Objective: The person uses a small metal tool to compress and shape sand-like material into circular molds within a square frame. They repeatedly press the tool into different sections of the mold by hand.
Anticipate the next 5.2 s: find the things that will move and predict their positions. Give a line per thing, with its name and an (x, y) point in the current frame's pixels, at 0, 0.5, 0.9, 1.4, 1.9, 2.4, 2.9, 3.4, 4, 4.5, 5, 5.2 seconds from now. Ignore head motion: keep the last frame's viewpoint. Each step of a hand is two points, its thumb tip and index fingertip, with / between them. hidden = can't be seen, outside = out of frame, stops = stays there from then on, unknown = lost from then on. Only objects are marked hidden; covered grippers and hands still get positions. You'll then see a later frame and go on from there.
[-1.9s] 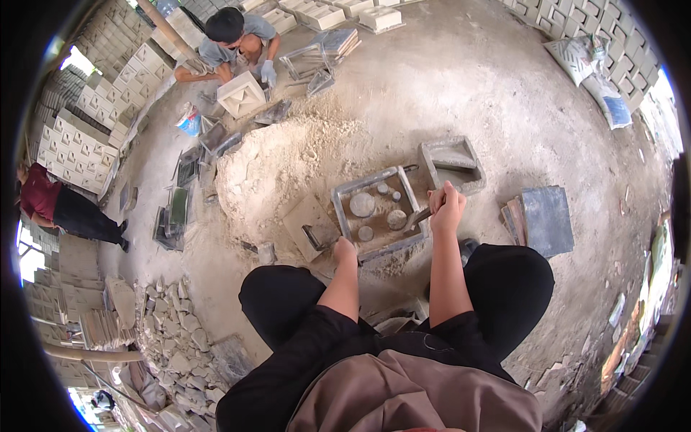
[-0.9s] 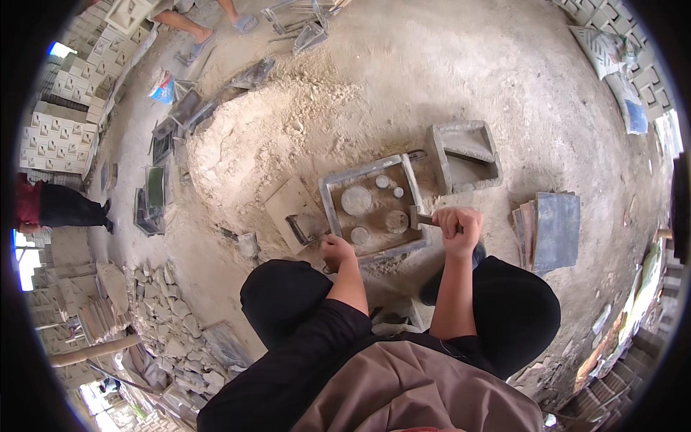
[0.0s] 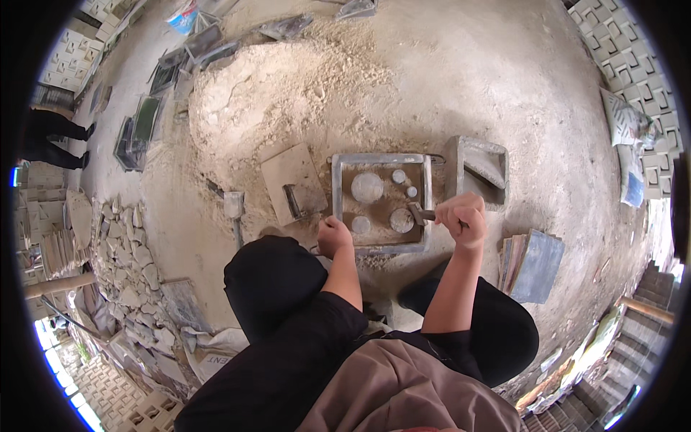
small metal hammer: (426, 215) (422, 209) (413, 197) (389, 200) (379, 194) (378, 198) (358, 218) (369, 235) (380, 252) (389, 259) (373, 235) (371, 223)
right hand: (461, 206)/(462, 227) (482, 186)/(471, 212) (460, 163)/(457, 190) (393, 164)/(408, 187) (388, 149)/(394, 176) (384, 151)/(393, 176) (340, 190)/(361, 204) (341, 244)/(363, 246) (369, 315)/(382, 308) (384, 326)/(391, 316) (369, 283)/(383, 277) (379, 241)/(396, 243)

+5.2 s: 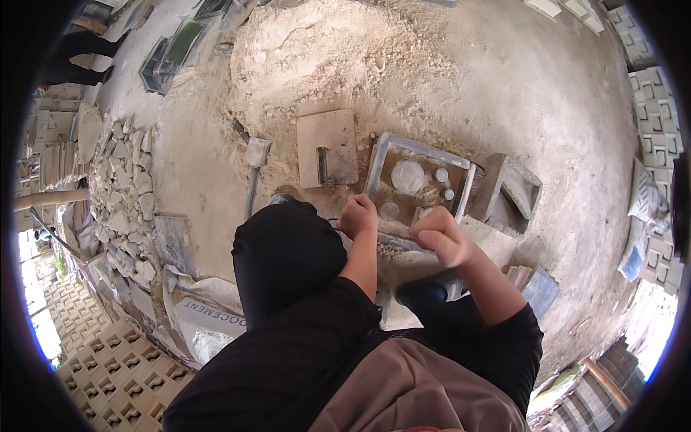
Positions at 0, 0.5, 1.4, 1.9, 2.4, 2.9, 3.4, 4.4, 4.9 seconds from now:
small metal hammer: (417, 219) (439, 204) (467, 184) (480, 192) (489, 194) (490, 196) (491, 189) (473, 195) (473, 204)
right hand: (421, 241)/(434, 247) (481, 187)/(477, 212) (517, 175)/(508, 196) (539, 199)/(522, 211) (532, 201)/(513, 210) (533, 202)/(513, 211) (541, 191)/(522, 200) (512, 192)/(506, 210) (497, 215)/(491, 227)

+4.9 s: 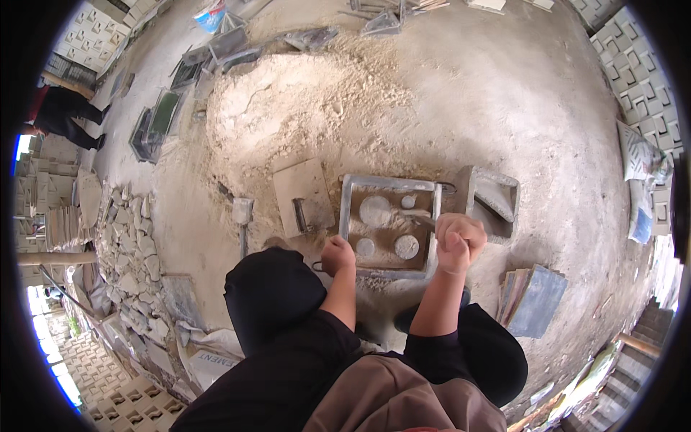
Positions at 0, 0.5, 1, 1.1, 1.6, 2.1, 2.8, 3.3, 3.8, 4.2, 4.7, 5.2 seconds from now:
small metal hammer: (424, 221) (422, 214) (434, 212) (436, 213) (432, 194) (435, 194) (434, 205) (444, 198) (424, 183) (418, 178) (393, 186) (390, 188)
right hand: (449, 226)/(450, 239) (447, 213)/(451, 228) (482, 199)/(463, 218) (498, 199)/(474, 217) (483, 168)/(472, 192) (478, 167)/(471, 194) (472, 187)/(463, 209) (500, 177)/(479, 197) (459, 132)/(458, 168) (444, 128)/(434, 151) (392, 141)/(395, 164) (405, 142)/(410, 166)

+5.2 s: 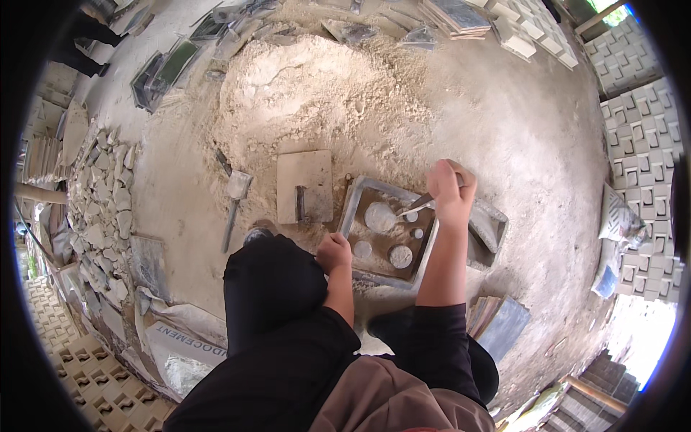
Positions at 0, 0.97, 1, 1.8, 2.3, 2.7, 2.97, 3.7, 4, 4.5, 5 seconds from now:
small metal hammer: (420, 202) hidden hidden (405, 243) (412, 223) (417, 204) (415, 231) (432, 221) stops
right hand: (446, 164)/(442, 187) (378, 202)/(390, 214) (380, 205)/(393, 216) (393, 291)/(407, 286) (423, 228)/(430, 239) (448, 178)/(443, 202) (461, 219)/(453, 242) (488, 193)/(472, 217) (491, 196)/(472, 218) (488, 187)/(470, 207) (457, 192)/(452, 218)

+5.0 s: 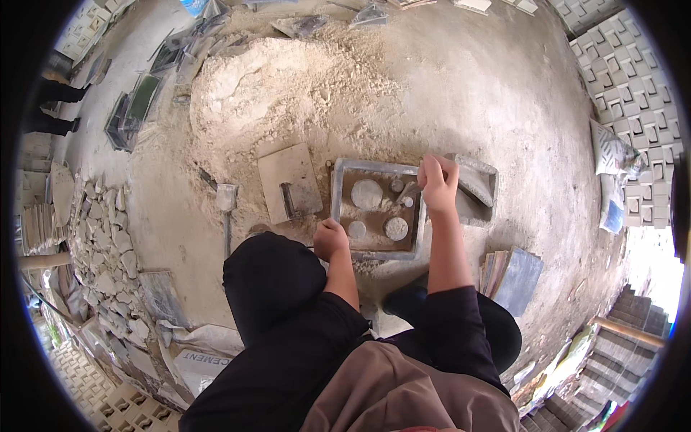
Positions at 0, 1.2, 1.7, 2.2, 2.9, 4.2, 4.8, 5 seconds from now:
small metal hammer: (412, 187) (423, 216) (409, 229) (408, 225) (406, 221) (438, 223) (438, 197) (435, 195)
right hand: (430, 155)/(432, 181) (474, 204)/(462, 228) (433, 232)/(430, 247) (428, 226)/(429, 239) (425, 206)/(427, 228) (488, 203)/(476, 226) (472, 166)/(473, 192) (467, 149)/(470, 174)

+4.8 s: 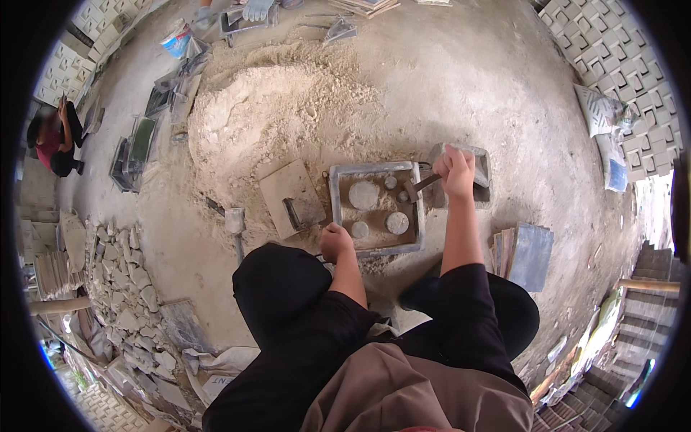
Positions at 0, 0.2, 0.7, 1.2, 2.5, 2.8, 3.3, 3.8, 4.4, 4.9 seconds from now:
small metal hammer: (425, 181) (422, 180) (424, 184) (423, 198) (416, 212) (415, 213) (404, 207) (395, 196) (387, 199) (393, 179)
right hand: (451, 146)/(457, 170) (443, 132)/(451, 154) (457, 142)/(453, 167) (468, 175)/(453, 196) (445, 179)/(443, 206) (442, 181)/(439, 209) (423, 176)/(421, 204) (420, 172)/(416, 199) (410, 169)/(405, 196) (423, 147)/(417, 171)

